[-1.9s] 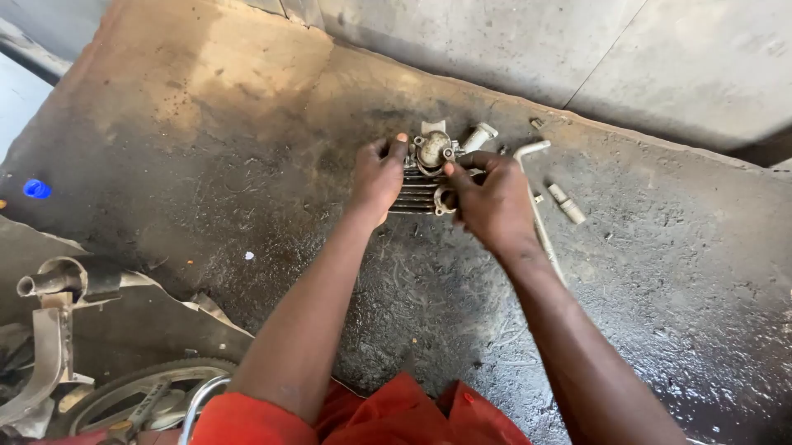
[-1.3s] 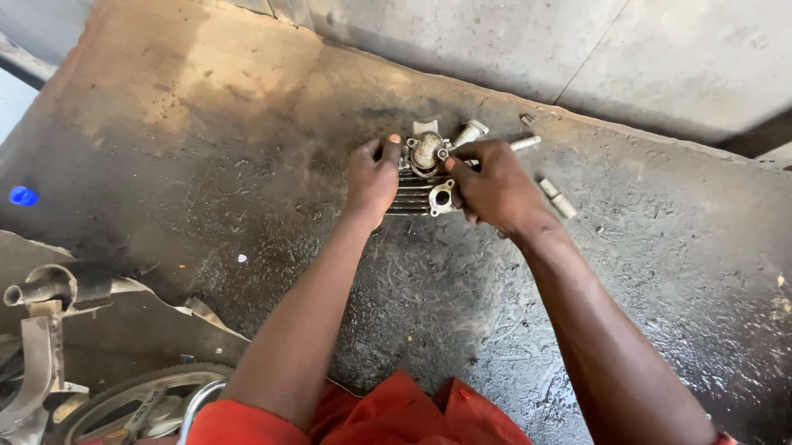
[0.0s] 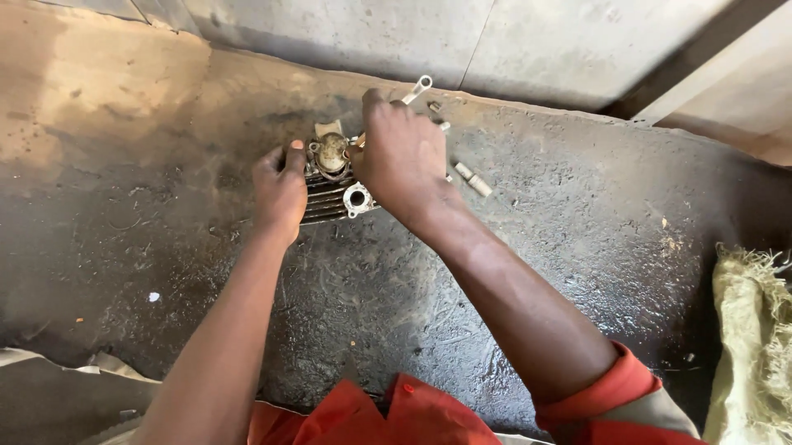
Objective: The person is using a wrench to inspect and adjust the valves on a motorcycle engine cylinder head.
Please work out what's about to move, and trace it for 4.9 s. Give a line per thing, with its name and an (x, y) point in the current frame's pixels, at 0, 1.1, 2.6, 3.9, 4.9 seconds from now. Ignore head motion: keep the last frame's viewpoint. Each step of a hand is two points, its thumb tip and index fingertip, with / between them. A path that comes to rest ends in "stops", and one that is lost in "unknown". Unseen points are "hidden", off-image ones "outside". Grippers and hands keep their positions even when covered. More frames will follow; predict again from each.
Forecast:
double-ended ring wrench: (394, 111) hidden hidden (332, 217) (316, 204)
left hand: (294, 145)/(306, 170) (318, 132)/(312, 149) (298, 142)/(301, 159) (309, 137)/(311, 157) (301, 140)/(304, 156)
right hand: (354, 155)/(372, 124) (320, 214)/(319, 205) (365, 194)/(334, 185) (352, 194)/(321, 186) (337, 182)/(323, 158)

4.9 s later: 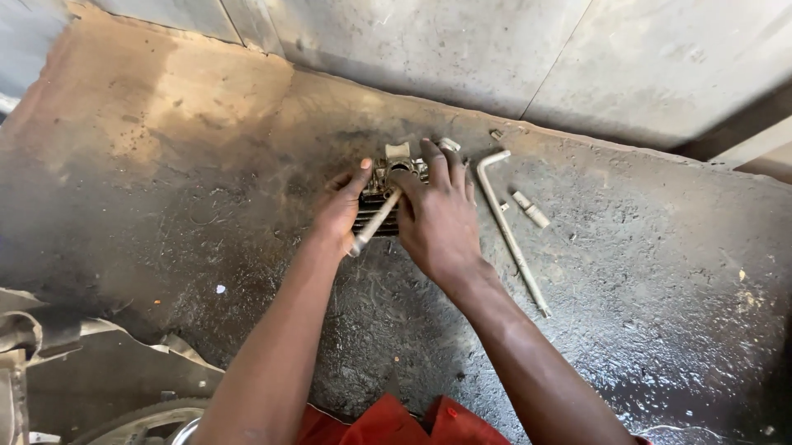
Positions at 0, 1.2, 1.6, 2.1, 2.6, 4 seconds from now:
domed metal valve cover: (398, 178) (477, 177) (478, 183) (478, 154) (469, 149) (462, 153)
double-ended ring wrench: (377, 220) (454, 247) (454, 247) (454, 247) (454, 247) (468, 200)
right hand: (404, 202)/(393, 179) (463, 188)/(463, 173) (468, 185)/(469, 182) (468, 173)/(462, 155) (480, 145)/(481, 127) (471, 196)/(459, 199)

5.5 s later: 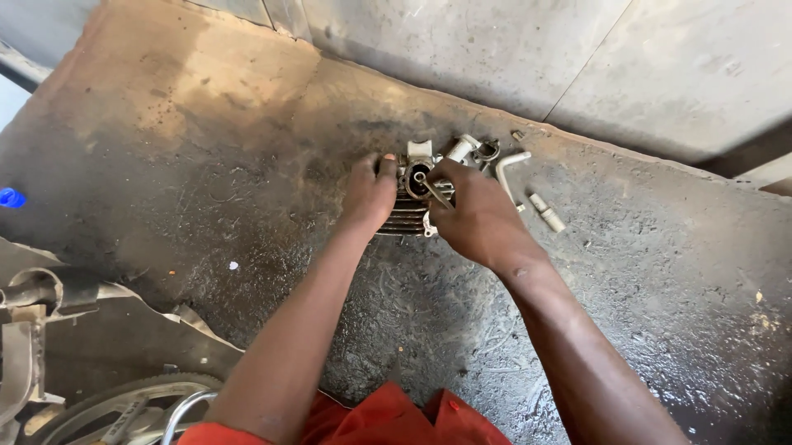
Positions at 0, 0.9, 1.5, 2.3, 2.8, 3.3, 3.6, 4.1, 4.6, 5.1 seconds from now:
double-ended ring wrench: (445, 203) (435, 187) (428, 177) hidden hidden hidden hidden hidden hidden hidden
left hand: (387, 156)/(385, 158) (388, 152)/(397, 183) (386, 145)/(396, 184) (450, 150)/(421, 162) (447, 144)/(433, 150) (439, 138)/(444, 145) (432, 136)/(428, 152) (424, 146)/(424, 152) (413, 126)/(413, 124) (432, 225)/(410, 150)
right hand: (431, 203)/(424, 185) (440, 204)/(438, 218) (447, 205)/(451, 200) (437, 189)/(430, 203) (447, 188)/(440, 204) (454, 186)/(451, 200) (461, 191)/(455, 200) (464, 194)/(459, 191) (442, 163)/(445, 179) (436, 165)/(437, 167)

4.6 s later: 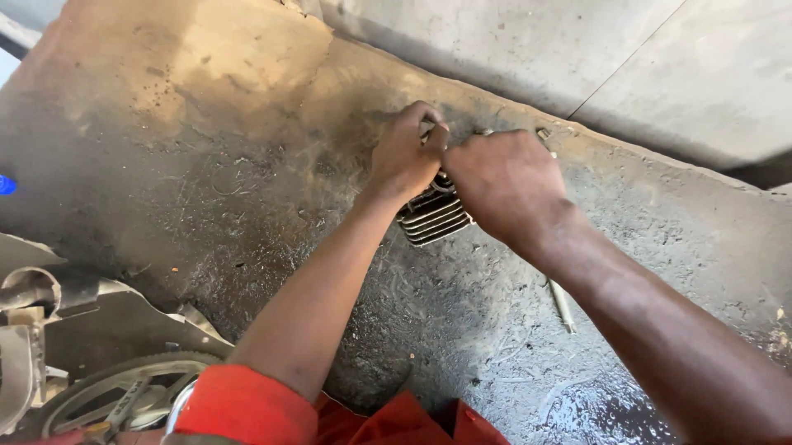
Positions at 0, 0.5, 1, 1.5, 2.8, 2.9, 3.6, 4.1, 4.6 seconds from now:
finned metal cylinder head: (437, 198) (453, 199) (460, 170) (468, 158) (479, 165) (474, 161) (435, 147) (452, 153) (458, 154)
left hand: (447, 128)/(446, 125) (459, 237)/(443, 157) (455, 220)/(463, 137) (484, 193)/(436, 120) (493, 138)/(484, 121) (485, 129)/(475, 118) (404, 126)/(432, 108) (422, 135)/(444, 122) (435, 135)/(453, 126)
right hand: (480, 176)/(481, 193) (472, 176)/(472, 178) (490, 157)/(496, 147) (503, 152)/(505, 149) (518, 161)/(513, 157) (514, 159)/(504, 155) (466, 139)/(456, 152) (489, 137)/(471, 139) (482, 148)/(481, 143)

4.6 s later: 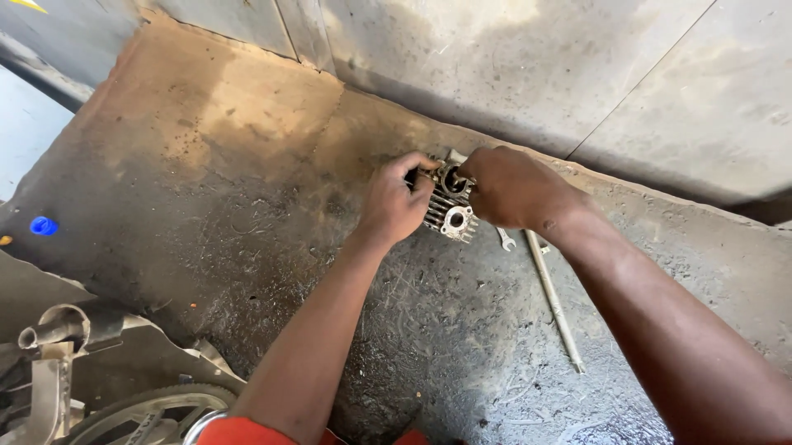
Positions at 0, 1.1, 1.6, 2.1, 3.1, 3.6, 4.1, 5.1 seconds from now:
finned metal cylinder head: (448, 199) (447, 200) (447, 199) (420, 207) (408, 241) (401, 238) (427, 231) (431, 233)
double-ended ring wrench: (470, 183) (472, 182) (475, 180) (482, 190) (468, 235) (477, 251) (494, 249) (469, 239)
left hand: (425, 183)/(442, 174) (422, 185)/(435, 175) (422, 185)/(437, 174) (387, 204)/(403, 187) (449, 198)/(401, 183) (437, 244)/(427, 198) (427, 244)/(457, 200) (444, 202)/(461, 196)
right hand: (471, 192)/(470, 187) (479, 201)/(483, 213) (485, 187)/(460, 178) (446, 214)/(453, 194) (429, 271)/(447, 220) (459, 251)/(452, 254) (486, 252)/(478, 232) (450, 232)/(461, 225)

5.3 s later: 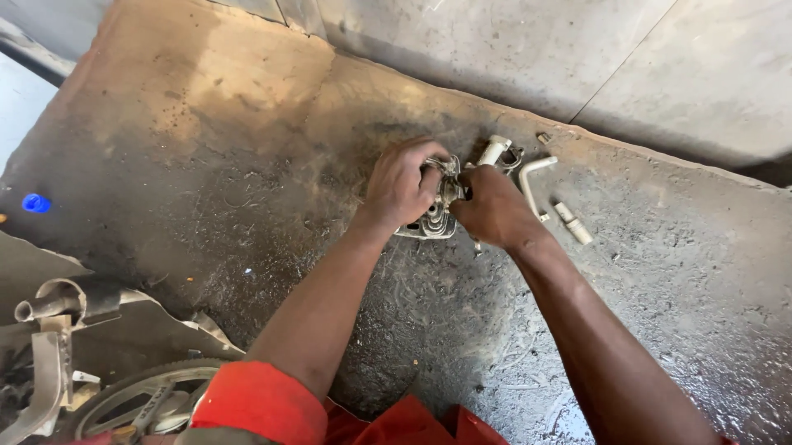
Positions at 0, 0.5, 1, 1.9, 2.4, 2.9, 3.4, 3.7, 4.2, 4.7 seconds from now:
finned metal cylinder head: (423, 199) (425, 200) (425, 200) (423, 199) (423, 199) (424, 199) (422, 200) (423, 200) (424, 197) (405, 196)
double-ended ring wrench: (470, 216) (474, 212) (469, 218) (474, 202) (464, 208) (473, 215) (469, 215) (471, 214) (469, 218) (454, 226)
left hand: (433, 167)/(448, 159) (431, 169)/(442, 162) (431, 163)/(441, 163) (429, 165)/(435, 163) (427, 162)/(437, 162) (429, 163)/(438, 162) (426, 163)/(436, 163) (426, 164)/(435, 164) (426, 166)/(434, 164) (395, 191)/(407, 190)
right hand: (448, 205)/(452, 205) (461, 215)/(453, 181) (452, 195)/(449, 186) (453, 189)/(452, 195) (456, 211)/(463, 213) (471, 175)/(461, 192) (463, 181)/(460, 194) (462, 179)/(459, 192) (455, 183)/(451, 196) (432, 191)/(436, 201)

